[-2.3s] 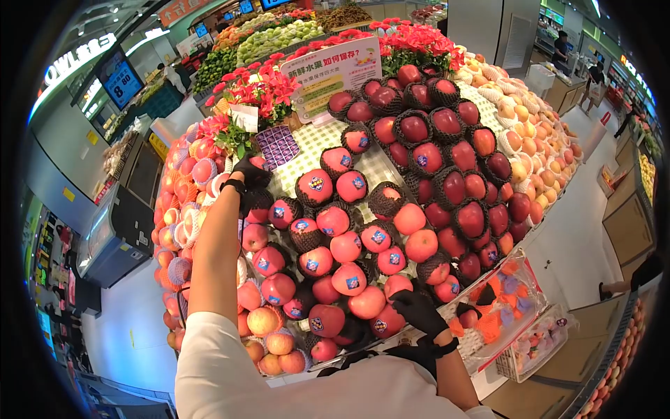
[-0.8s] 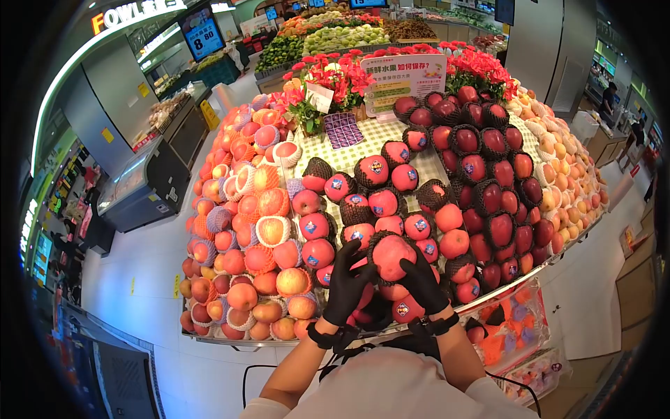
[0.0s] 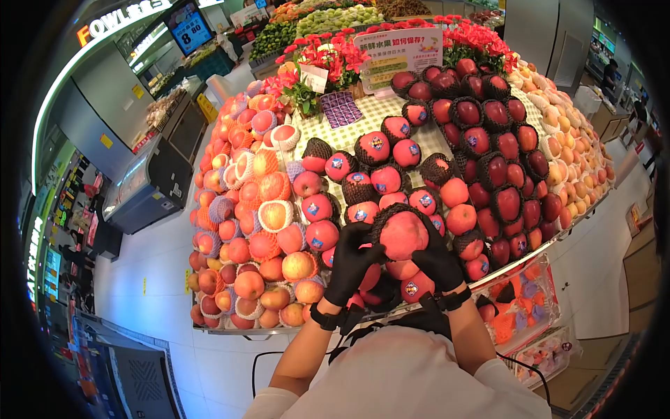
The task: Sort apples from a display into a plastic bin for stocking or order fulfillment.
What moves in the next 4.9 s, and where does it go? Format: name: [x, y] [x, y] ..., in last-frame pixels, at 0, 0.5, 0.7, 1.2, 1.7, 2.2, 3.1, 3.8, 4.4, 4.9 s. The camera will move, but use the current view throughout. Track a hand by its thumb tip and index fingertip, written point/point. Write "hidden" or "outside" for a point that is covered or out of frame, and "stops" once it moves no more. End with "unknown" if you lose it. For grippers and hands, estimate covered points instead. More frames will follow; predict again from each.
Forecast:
pink-red apple: [403, 235] [408, 234] [402, 233] [402, 237] [387, 243] [384, 237] [397, 266] [442, 289] [524, 302] [521, 320]
black foam net sleeve: [387, 218] [391, 217] [390, 213] [383, 238] [371, 245] [368, 233] [364, 257] [376, 276] [427, 284] [453, 288]
left hand: [378, 244]/[367, 226] [377, 244]/[367, 231] [379, 244]/[374, 230] [386, 252]/[385, 228] [393, 265]/[385, 232] [386, 255]/[374, 222] [348, 259]/[359, 254] [362, 287]/[369, 271] [419, 284]/[425, 281] [449, 289]/[452, 278]
right hand: [410, 253]/[416, 214] [414, 248]/[415, 212] [404, 256]/[412, 204] [423, 243]/[416, 219] [405, 247]/[408, 222] [379, 260]/[402, 219] [420, 264]/[418, 249] [459, 291]/[459, 269] [529, 300]/[525, 292] [520, 316]/[517, 318]

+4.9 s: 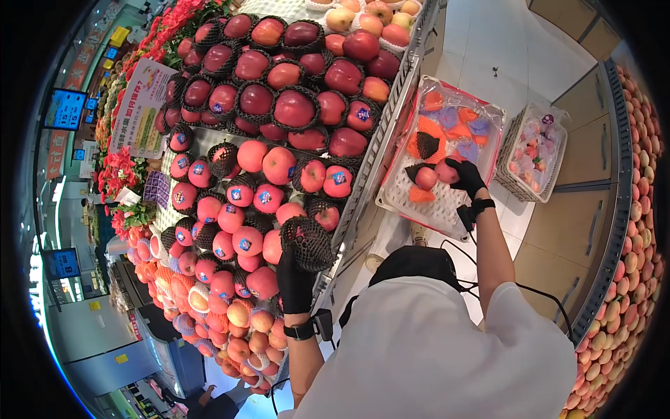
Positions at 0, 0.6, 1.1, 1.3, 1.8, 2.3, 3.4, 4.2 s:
pink-red apple: [447, 171] [446, 199] [441, 190] stops
black foam net sleeve: [308, 243] [316, 247] [312, 245] [312, 245] [311, 244] [345, 231] [451, 150] [420, 164]
left hand: [302, 250]/[300, 235] [314, 258]/[309, 242] [296, 249]/[305, 239] [304, 252]/[304, 239] [306, 255]/[305, 242] [338, 242]/[337, 230] [332, 267]/[338, 259] [282, 292]/[287, 283]
right hand: [447, 164]/[449, 164] [439, 191]/[444, 198] [438, 182]/[445, 187] [449, 173]/[455, 179] [454, 154]/[457, 158] [412, 167]/[408, 161] [447, 147]/[446, 146] [395, 179]/[396, 179]

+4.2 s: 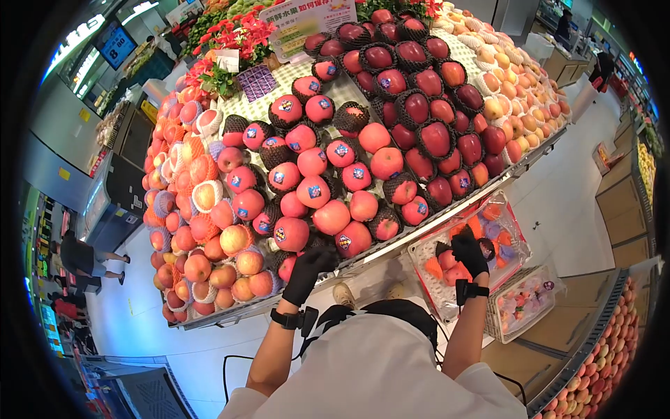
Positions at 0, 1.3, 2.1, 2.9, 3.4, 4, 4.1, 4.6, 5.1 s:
pink-red apple with blue sticker: [352, 116] [352, 116] [348, 126] [340, 113] [325, 157] [284, 214] [281, 211] [266, 195] [262, 204]
black foam net sleeve: [351, 119] [351, 119] [344, 120] [340, 107] [318, 139] [290, 192] [288, 190] [251, 185] [247, 189]
left hand: [328, 254]/[334, 250] [247, 250]/[254, 247] [241, 258]/[248, 252] [237, 253]/[243, 247] [242, 220]/[250, 213] [257, 203]/[274, 188] [252, 203]/[269, 186] [243, 196]/[246, 180] [228, 204]/[242, 195]
right hand: [454, 240]/[453, 241] [371, 198]/[376, 185] [350, 131]/[334, 111] [339, 126]/[334, 98] [320, 170]/[324, 138] [280, 220]/[273, 177] [282, 214]/[278, 173] [266, 213]/[271, 177] [260, 222]/[264, 185]

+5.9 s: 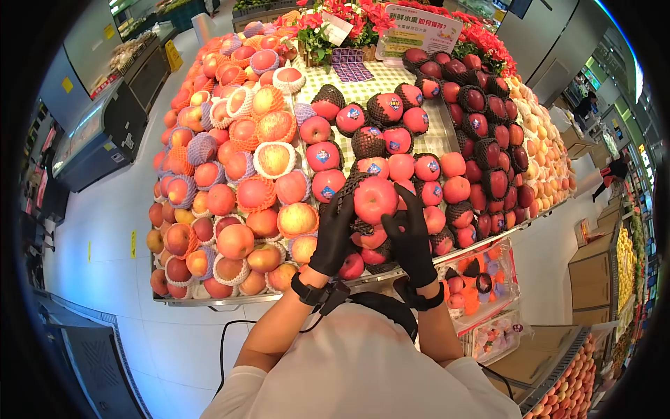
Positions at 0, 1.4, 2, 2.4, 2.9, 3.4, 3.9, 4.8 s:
pink-red apple with blue sticker: [376, 199] [451, 222] [504, 252] [530, 270] [518, 286] [479, 289] [466, 288] [469, 288]
black foam net sleeve: [352, 201] [379, 215] [414, 222] [455, 228] [473, 240] [468, 249] [457, 252] [485, 266]
left hand: [357, 201]/[362, 187] [367, 203]/[380, 193] [412, 228]/[416, 212] [452, 221]/[454, 215] [473, 231]/[475, 227] [469, 242]/[467, 237] [459, 246]/[457, 239] [488, 256]/[485, 254]
right hand: [382, 224]/[391, 200] [445, 233]/[458, 212] [502, 257]/[511, 245] [531, 273]/[533, 267] [518, 285]/[520, 283] [477, 286]/[482, 291] [468, 285]/[472, 289] [508, 259]/[502, 259]

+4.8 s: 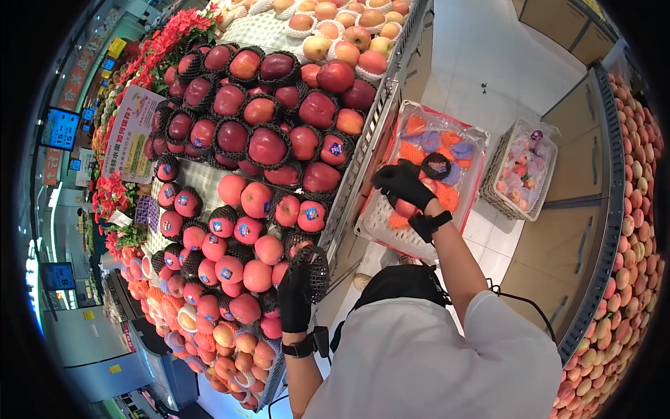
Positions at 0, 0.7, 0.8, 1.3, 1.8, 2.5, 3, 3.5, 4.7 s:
black foam net sleeve: [310, 272] [396, 179] [411, 161] [434, 155] [416, 178] hidden hidden hidden hidden
left hand: [297, 268]/[306, 253] [309, 266]/[316, 255] [303, 268]/[310, 258] [283, 277]/[293, 268] [283, 284]/[293, 274] [270, 301]/[279, 292] [232, 336]/[241, 326] [230, 345]/[235, 337] [234, 321]/[237, 318]
right hand: [375, 182]/[375, 184] [411, 164]/[411, 164] [429, 151]/[431, 149] [438, 154]/[442, 147] [417, 169]/[416, 169] [399, 196]/[397, 189] [348, 232]/[347, 225] [269, 277]/[269, 274] [234, 319]/[230, 302]

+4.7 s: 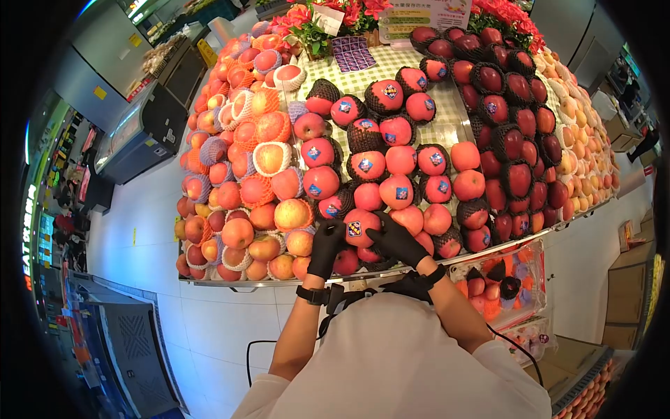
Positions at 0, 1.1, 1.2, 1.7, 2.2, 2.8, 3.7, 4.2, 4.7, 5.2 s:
large red apple with diamond sticker: [361, 227] [378, 204] [379, 206] [379, 209] [379, 210] [376, 211] [393, 202] [391, 203] [378, 208] [381, 212]
left hand: [342, 225]/[342, 224] [354, 214]/[356, 199] [351, 214]/[356, 201] [352, 222]/[358, 208] [361, 230]/[360, 211] [366, 221]/[367, 211] [377, 224]/[366, 192] [392, 234]/[372, 187] [360, 220]/[363, 203] [361, 229]/[357, 213]
right hand: [367, 232]/[373, 214] [404, 204]/[395, 198] [405, 205]/[394, 201] [402, 207]/[390, 202] [406, 207]/[392, 202] [401, 219]/[399, 202] [403, 220]/[406, 188] [403, 218]/[405, 190] [401, 214]/[394, 198] [398, 216]/[384, 204]

